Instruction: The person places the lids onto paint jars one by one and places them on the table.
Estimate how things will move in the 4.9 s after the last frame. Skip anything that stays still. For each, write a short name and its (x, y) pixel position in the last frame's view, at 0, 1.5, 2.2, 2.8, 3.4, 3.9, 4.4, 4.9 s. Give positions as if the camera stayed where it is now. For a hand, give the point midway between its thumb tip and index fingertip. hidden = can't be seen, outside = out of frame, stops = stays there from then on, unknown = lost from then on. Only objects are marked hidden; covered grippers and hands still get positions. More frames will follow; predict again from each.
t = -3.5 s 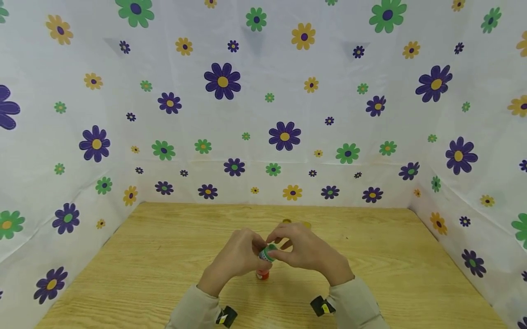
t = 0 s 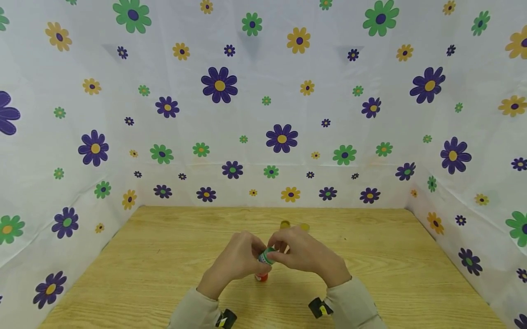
green paint jar: (263, 258) (263, 258) (262, 257) (262, 256) (263, 256) (262, 257) (259, 250) (234, 244)
green jar lid: (269, 253) (269, 252) (268, 251) (268, 250) (268, 253) (268, 253) (264, 244) (235, 238)
left hand: (263, 257) (261, 255) (261, 255) (261, 254) (261, 254) (260, 255) (256, 247) (231, 239)
right hand: (258, 248) (256, 249) (256, 250) (255, 247) (257, 252) (256, 251) (257, 242) (266, 234)

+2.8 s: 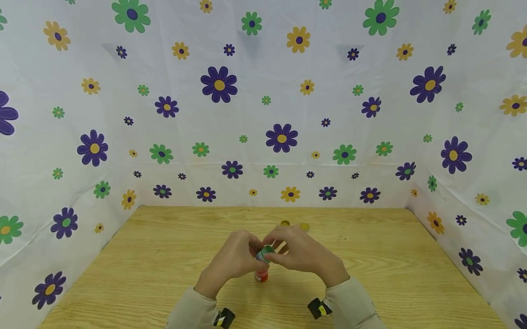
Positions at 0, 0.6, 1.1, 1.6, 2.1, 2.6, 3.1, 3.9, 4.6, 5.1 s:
green paint jar: (262, 256) (263, 257) (261, 257) (258, 250) (234, 244) (228, 246) stops
green jar lid: (268, 250) (268, 253) (268, 253) (264, 244) (235, 238) (228, 240) stops
left hand: (260, 255) (260, 254) (260, 256) (256, 247) (231, 239) (223, 241) (229, 229) (277, 219) (278, 223) (276, 216)
right hand: (255, 248) (257, 253) (256, 252) (257, 243) (266, 234) (271, 232) (280, 226) (297, 231) stops

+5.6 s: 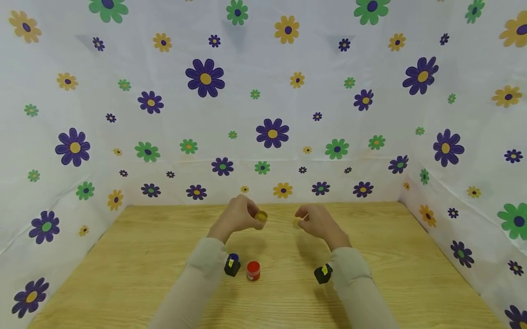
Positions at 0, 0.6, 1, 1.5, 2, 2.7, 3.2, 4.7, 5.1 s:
yellow paint jar: (260, 218) (251, 239) (251, 244) (250, 246) (255, 248) (255, 251) stops
yellow jar lid: (296, 222) (295, 222) (294, 223) (284, 233) (280, 236) (266, 242) (263, 245) stops
left hand: (254, 218) (246, 239) (247, 243) (247, 245) (251, 246) (254, 247) (255, 248) stops
right hand: (287, 217) (283, 222) (283, 224) (269, 233) (265, 236) (256, 240) (253, 244) (255, 240) (254, 246)

